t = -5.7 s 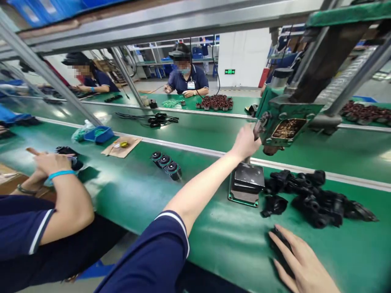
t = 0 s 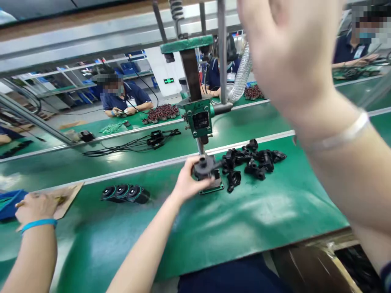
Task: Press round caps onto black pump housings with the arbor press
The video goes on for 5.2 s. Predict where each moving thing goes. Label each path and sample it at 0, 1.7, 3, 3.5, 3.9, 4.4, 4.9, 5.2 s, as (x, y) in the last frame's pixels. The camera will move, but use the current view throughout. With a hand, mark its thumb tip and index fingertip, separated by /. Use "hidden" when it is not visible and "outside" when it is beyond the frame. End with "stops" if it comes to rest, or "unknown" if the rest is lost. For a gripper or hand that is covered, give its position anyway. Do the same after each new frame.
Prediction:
arbor press lever with red grip: (222, 45) (216, 76) stops
metal spacer block: (210, 178) (210, 178) (210, 178) (210, 178) (210, 178) (208, 171) stops
black pump housing: (205, 173) hidden (347, 137) hidden hidden hidden hidden hidden
round black cap with spout: (206, 164) hidden (360, 132) hidden hidden hidden hidden hidden
round black cap with spout: (233, 180) (233, 180) (252, 203) (239, 207) (231, 203) (234, 201) (235, 201) (238, 197)
left hand: (212, 180)/(203, 162) (212, 146)/(197, 136) (195, 179)/(186, 159) unknown
right hand: (246, 45)/(231, 48) (244, 201)/(236, 191) (253, 195)/(250, 192) (231, 203)/(227, 193) (227, 204)/(221, 191) (231, 203)/(228, 196) (232, 202)/(229, 196) (236, 200)/(234, 193)

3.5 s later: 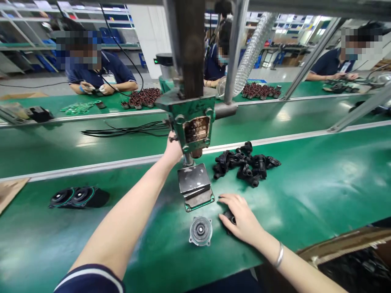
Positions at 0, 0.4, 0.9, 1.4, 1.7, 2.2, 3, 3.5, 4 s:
round black cap with spout: (230, 219) (221, 214) (224, 212) (225, 212) (229, 206) (220, 215) (206, 230) stops
right hand: (221, 215)/(218, 202) (217, 217)/(211, 200) (221, 216)/(218, 206) (223, 215)/(219, 206) (227, 212)/(225, 203) (218, 221)/(220, 210) (203, 240)/(200, 226) stops

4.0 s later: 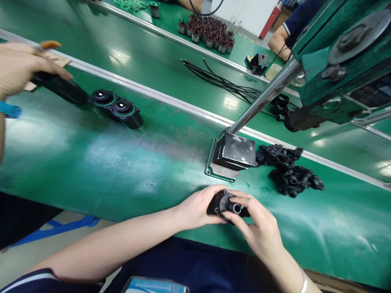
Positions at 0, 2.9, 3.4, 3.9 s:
black pump housing: (218, 204) (243, 147) (230, 207) hidden
round black cap with spout: (231, 206) (354, 178) (269, 250) hidden
left hand: (227, 225)/(228, 188) (266, 179)/(268, 138) (238, 236)/(248, 204) (139, 137)/(158, 111)

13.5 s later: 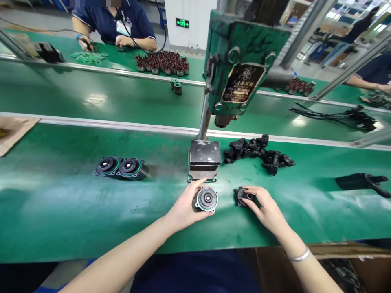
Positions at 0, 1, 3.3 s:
black pump housing: (207, 199) (204, 202) (212, 147)
round black cap with spout: (244, 197) (210, 197) (221, 138)
left hand: (212, 215)/(206, 180) (214, 217)/(211, 187) (221, 159)/(214, 132)
right hand: (246, 201)/(245, 194) (212, 205)/(216, 195) unknown

